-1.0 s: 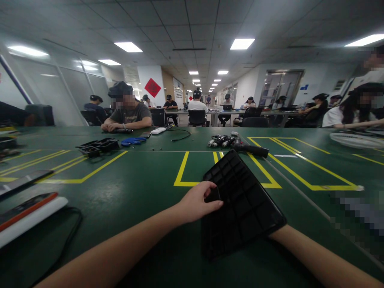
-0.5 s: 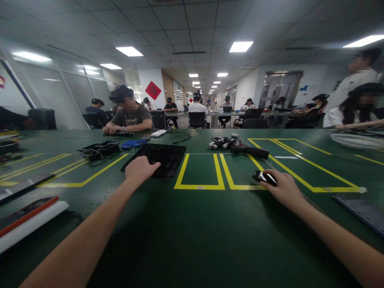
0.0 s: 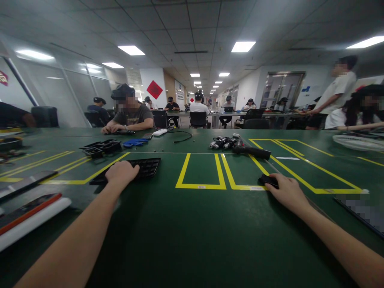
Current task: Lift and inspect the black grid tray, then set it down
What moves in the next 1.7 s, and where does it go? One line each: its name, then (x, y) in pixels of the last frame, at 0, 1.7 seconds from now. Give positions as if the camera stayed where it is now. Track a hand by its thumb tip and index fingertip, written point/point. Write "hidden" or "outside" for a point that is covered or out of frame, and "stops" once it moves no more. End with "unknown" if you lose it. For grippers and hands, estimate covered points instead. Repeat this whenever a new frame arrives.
black grid tray: (129, 170) (146, 163)
left hand: (141, 163)/(137, 168) (151, 167)/(145, 171)

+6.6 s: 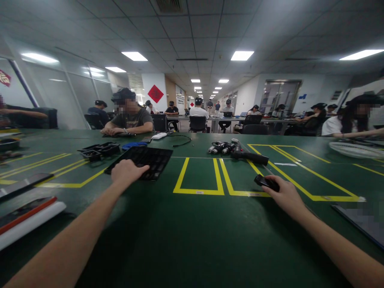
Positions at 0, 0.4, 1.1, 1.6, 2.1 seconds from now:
black grid tray: (140, 162) (122, 173) (120, 174) (120, 174) hidden
left hand: (157, 165)/(144, 167) (138, 166)/(129, 168) (181, 181)/(179, 185) unknown

